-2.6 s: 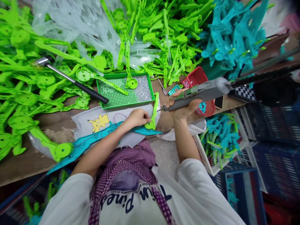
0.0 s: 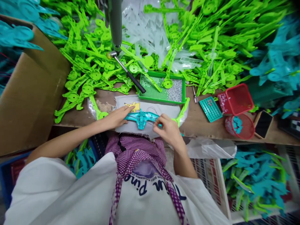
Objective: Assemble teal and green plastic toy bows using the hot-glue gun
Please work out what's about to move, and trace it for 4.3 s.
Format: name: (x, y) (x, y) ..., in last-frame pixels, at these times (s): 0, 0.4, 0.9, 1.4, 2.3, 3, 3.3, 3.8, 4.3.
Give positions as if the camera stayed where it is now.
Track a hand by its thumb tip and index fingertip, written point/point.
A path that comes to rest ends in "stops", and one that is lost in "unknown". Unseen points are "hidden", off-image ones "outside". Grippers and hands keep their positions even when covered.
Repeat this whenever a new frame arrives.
left hand: (127, 121)/(135, 107) (145, 115)/(145, 106) (148, 112)/(152, 109) (145, 116)/(150, 114) (145, 123)/(150, 120) (147, 123)/(152, 126) (148, 118)/(154, 118) (146, 113)/(148, 110) (145, 116)/(145, 116)
right hand: (154, 124)/(155, 126) (154, 128)/(153, 128) (151, 132)/(150, 132) (156, 125)/(155, 126) (147, 107)/(145, 105) (143, 110)/(142, 109) (150, 105)/(146, 103) (143, 122)/(142, 121) (152, 113)/(149, 112)

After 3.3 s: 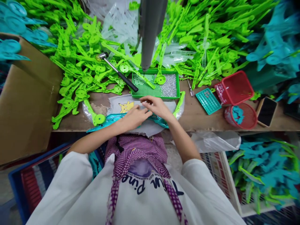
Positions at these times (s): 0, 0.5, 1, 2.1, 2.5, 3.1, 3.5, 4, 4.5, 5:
left hand: (143, 116)/(149, 116) (140, 112)/(143, 109) (140, 114)/(140, 115) (140, 117)/(143, 115) (141, 118)/(145, 115) (141, 117)/(144, 116) stops
right hand: (143, 104)/(139, 102) (138, 120)/(137, 120) (146, 111)/(143, 110) (144, 110)/(145, 113) (145, 110)/(146, 113) (145, 111)/(145, 115) (144, 111)/(144, 116) (144, 111)/(144, 115) (145, 113)/(142, 114) (145, 112)/(145, 114)

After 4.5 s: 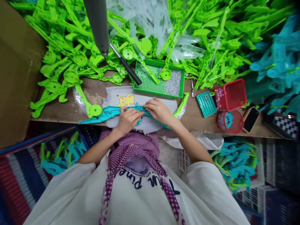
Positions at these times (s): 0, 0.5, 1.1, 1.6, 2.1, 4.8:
left hand: (142, 115)/(144, 114) (144, 113)/(143, 114) (143, 110)/(149, 106) (145, 111)/(150, 110) (144, 112)/(150, 110) (144, 115)/(149, 108)
right hand: (146, 109)/(141, 110) (145, 109)/(144, 110) (163, 112)/(159, 109) (155, 115)/(152, 111) (154, 115)/(152, 113) (201, 125)/(218, 121)

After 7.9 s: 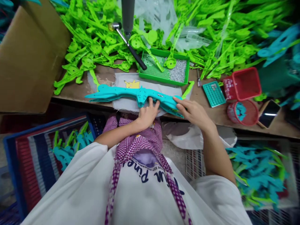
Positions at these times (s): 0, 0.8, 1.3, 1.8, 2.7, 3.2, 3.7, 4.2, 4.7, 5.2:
teal bow body with green limbs: (142, 101) (142, 101) (142, 101) (142, 101) (142, 96) stops
left hand: (159, 110)/(159, 100) (156, 110)/(157, 102) (153, 110)/(157, 102) (152, 114)/(156, 106) (134, 98)/(135, 91) (136, 94)/(135, 90) (138, 93)/(134, 89) (135, 96)/(136, 91) stops
right hand: (176, 106)/(173, 98) (173, 110)/(172, 100) (173, 109)/(172, 100) (173, 111)/(172, 101) (145, 108)/(140, 99) (256, 83)/(245, 92) (271, 95)/(248, 95) (170, 89)/(164, 85) (167, 88)/(164, 90) (158, 91)/(161, 93)

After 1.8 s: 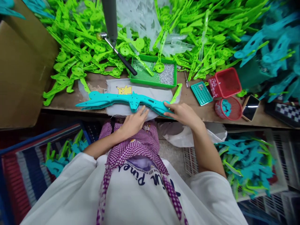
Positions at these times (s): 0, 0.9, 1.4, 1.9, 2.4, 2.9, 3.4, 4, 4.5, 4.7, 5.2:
left hand: (145, 117)/(148, 109) (127, 103)/(127, 96) (128, 99)/(127, 95) (130, 98)/(126, 94) (128, 101)/(128, 96) stops
right hand: (165, 112)/(163, 103) (138, 112)/(133, 104) (234, 82)/(227, 90) (247, 91)/(229, 92) (160, 92)/(154, 88) (158, 92)/(154, 93) (149, 95)/(152, 97) (148, 97)/(152, 97) (148, 99)/(152, 99) (150, 99)/(151, 99) (150, 100)/(154, 96)

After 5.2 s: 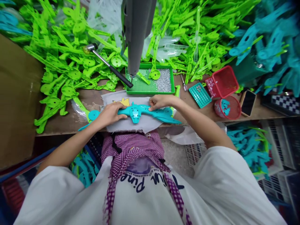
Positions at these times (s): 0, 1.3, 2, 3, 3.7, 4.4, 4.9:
grey hanging electric screwdriver: (137, 34) (141, 34) (138, 37) (143, 86) (150, 40) (169, 31) (168, 96)
right hand: (149, 111)/(154, 107) (123, 29)/(121, 45) (125, 31)/(125, 48) (124, 96)/(127, 98) (134, 39)/(132, 50) (159, 26)/(147, 42) (155, 104)/(142, 103)

